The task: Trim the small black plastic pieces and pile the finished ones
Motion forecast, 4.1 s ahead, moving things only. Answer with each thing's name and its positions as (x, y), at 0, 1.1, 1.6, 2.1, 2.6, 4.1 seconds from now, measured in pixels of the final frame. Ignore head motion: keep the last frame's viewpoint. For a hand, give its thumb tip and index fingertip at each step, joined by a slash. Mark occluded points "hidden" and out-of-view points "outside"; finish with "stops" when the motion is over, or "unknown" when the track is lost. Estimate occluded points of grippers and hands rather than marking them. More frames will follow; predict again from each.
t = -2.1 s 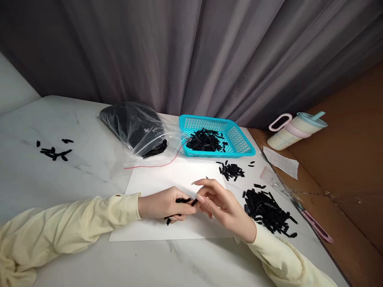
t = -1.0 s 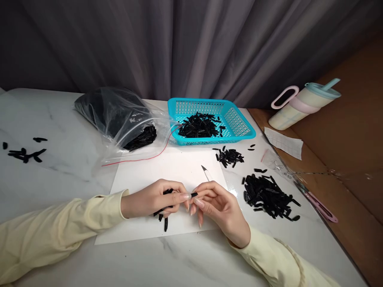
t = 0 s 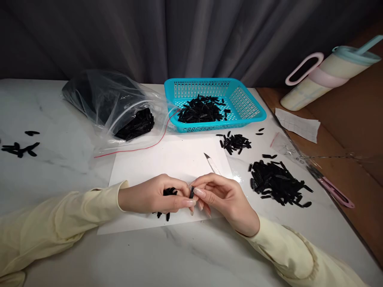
small black plastic piece: (191, 192) (218, 164) hidden hidden hidden hidden
handful of black plastic pieces: (169, 195) (169, 193) (169, 191) (157, 182) (166, 186) (167, 193)
left hand: (194, 202)/(188, 212) (196, 203)/(200, 204) (194, 201)/(196, 204) (182, 160)/(162, 177) (192, 185)/(180, 197) (187, 182)/(176, 203)
right hand: (196, 190)/(192, 189) (220, 158)/(224, 161) (239, 131)/(243, 134) (162, 218)/(158, 203) (197, 200)/(187, 194) (199, 187)/(194, 190)

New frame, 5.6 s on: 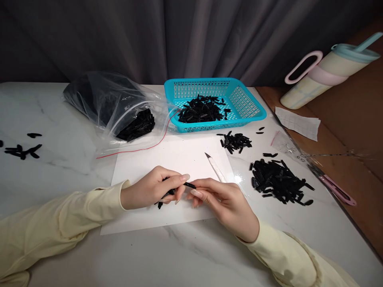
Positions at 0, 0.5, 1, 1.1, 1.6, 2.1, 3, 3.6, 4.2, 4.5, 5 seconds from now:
small black plastic piece: (190, 185) (188, 187) (190, 186) (193, 183) (196, 189) (194, 189) (190, 185) (186, 182) (195, 178) stops
handful of black plastic pieces: (169, 190) (169, 191) (168, 191) (169, 192) (171, 196) (170, 197) (158, 175) (159, 179) (166, 185) stops
left hand: (189, 176)/(174, 201) (189, 178)/(172, 205) (190, 181)/(182, 207) (190, 182)/(187, 207) (191, 192)/(173, 207) (192, 201)/(198, 208) (179, 155)/(178, 172) (183, 159)/(175, 176) (190, 176)/(193, 183) (189, 177)/(192, 184) (187, 180)/(191, 183)
right hand: (196, 190)/(188, 191) (197, 189)/(187, 193) (198, 188)/(190, 186) (200, 185)/(192, 182) (196, 194)/(181, 178) (196, 193)/(181, 181) (156, 188)/(159, 186) (189, 181)/(190, 183) (199, 186)/(194, 186) (201, 183)/(201, 175) (200, 183)/(203, 175)

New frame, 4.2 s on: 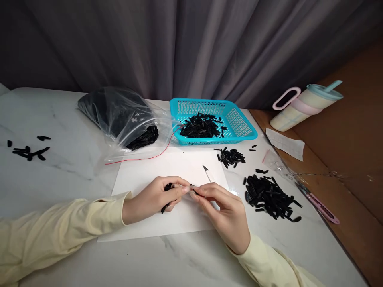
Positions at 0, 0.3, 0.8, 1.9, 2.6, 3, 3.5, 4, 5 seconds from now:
white craft knife in clear wrap: (208, 175) (208, 175) (208, 175) (208, 175) (208, 175) (208, 175) (208, 175) (208, 175) (301, 195)
handful of black plastic pieces: (168, 193) (167, 192) (166, 192) (169, 201) stops
left hand: (189, 186)/(191, 193) (189, 187)/(190, 194) (186, 190)/(190, 193) (180, 193)/(187, 198) (185, 195)/(195, 190) (183, 196)/(193, 196) (185, 195)/(194, 193) (184, 190)/(191, 198) (184, 196)/(197, 190)
right hand: (197, 197)/(193, 196) (199, 194)/(200, 186) (198, 194)/(201, 186) (200, 193)/(193, 194) (203, 195)/(195, 195) (205, 199)/(195, 200) (202, 197)/(194, 199) (203, 197)/(201, 200) (241, 175)/(243, 189)

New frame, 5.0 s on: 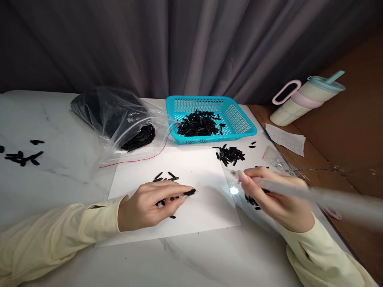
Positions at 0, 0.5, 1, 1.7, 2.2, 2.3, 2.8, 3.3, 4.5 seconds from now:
white craft knife in clear wrap: (302, 194) (266, 163) (257, 164) (254, 169) (252, 168) (251, 167) (250, 218) (210, 223) (224, 227)
small black plastic piece: (190, 192) (188, 183) (189, 182) (188, 180) (187, 180) (187, 180) (185, 180) (182, 177) (182, 179)
left hand: (181, 198)/(195, 190) (183, 180)/(189, 186) (183, 180)/(187, 187) (183, 179)/(187, 186) (183, 178)/(187, 186) (183, 178)/(188, 186) (184, 183)/(189, 186) stops
right hand: (240, 174)/(242, 189) (214, 181)/(215, 186) (201, 177)/(204, 182) (197, 180)/(209, 187) (197, 180)/(205, 186) (197, 179)/(205, 186) (195, 185)/(193, 192) (194, 190)/(183, 189) (190, 187)/(184, 187)

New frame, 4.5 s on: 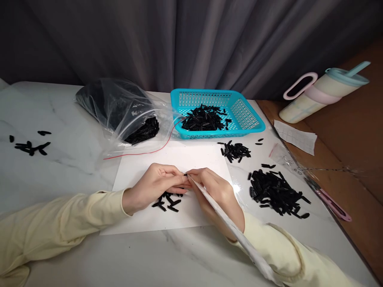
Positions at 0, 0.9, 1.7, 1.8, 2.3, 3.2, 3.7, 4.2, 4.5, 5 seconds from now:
white craft knife in clear wrap: (229, 223) (261, 192) (218, 225) (206, 227) (208, 229) (273, 194) (300, 210) (292, 230) (274, 239) (252, 247)
small black plastic piece: (186, 174) (191, 174) (185, 175) (184, 173) (184, 172) (187, 176) (191, 182) (192, 188) (192, 192) (191, 192)
left hand: (190, 176)/(191, 182) (194, 182)/(197, 180) (191, 177)/(198, 181) (191, 176)/(197, 183) (190, 173)/(198, 182) (191, 181)/(200, 182) (192, 188)/(203, 181) (191, 193)/(204, 184) (192, 196)/(206, 188) (190, 195)/(202, 186)
right hand: (194, 181)/(188, 182) (198, 175)/(203, 186) (197, 187)/(183, 186) (196, 188)/(182, 185) (194, 185)/(184, 185) (198, 179)/(197, 187) (222, 192)/(215, 193) (213, 199)/(201, 196) (213, 205)/(201, 202) (213, 212)/(202, 209)

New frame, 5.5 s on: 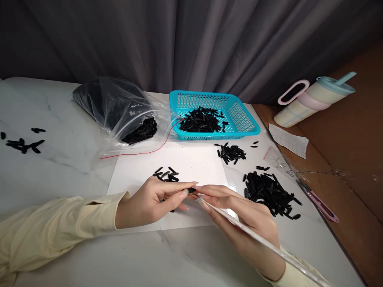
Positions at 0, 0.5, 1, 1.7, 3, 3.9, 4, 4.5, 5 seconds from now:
white craft knife in clear wrap: (257, 238) (252, 235) (220, 245) (233, 236) (251, 243) (255, 240) (253, 240) (209, 250) (253, 241)
left hand: (185, 194)/(200, 184) (183, 194)/(195, 178) (182, 194)/(195, 181) (187, 188)/(197, 178) stops
right hand: (209, 205)/(200, 207) (205, 202)/(199, 206) (203, 208)/(191, 206) (202, 199)/(196, 201) (204, 204)/(195, 207) (205, 203)/(196, 206) (205, 204)/(195, 206) (202, 210)/(187, 205) (203, 200)/(197, 202)

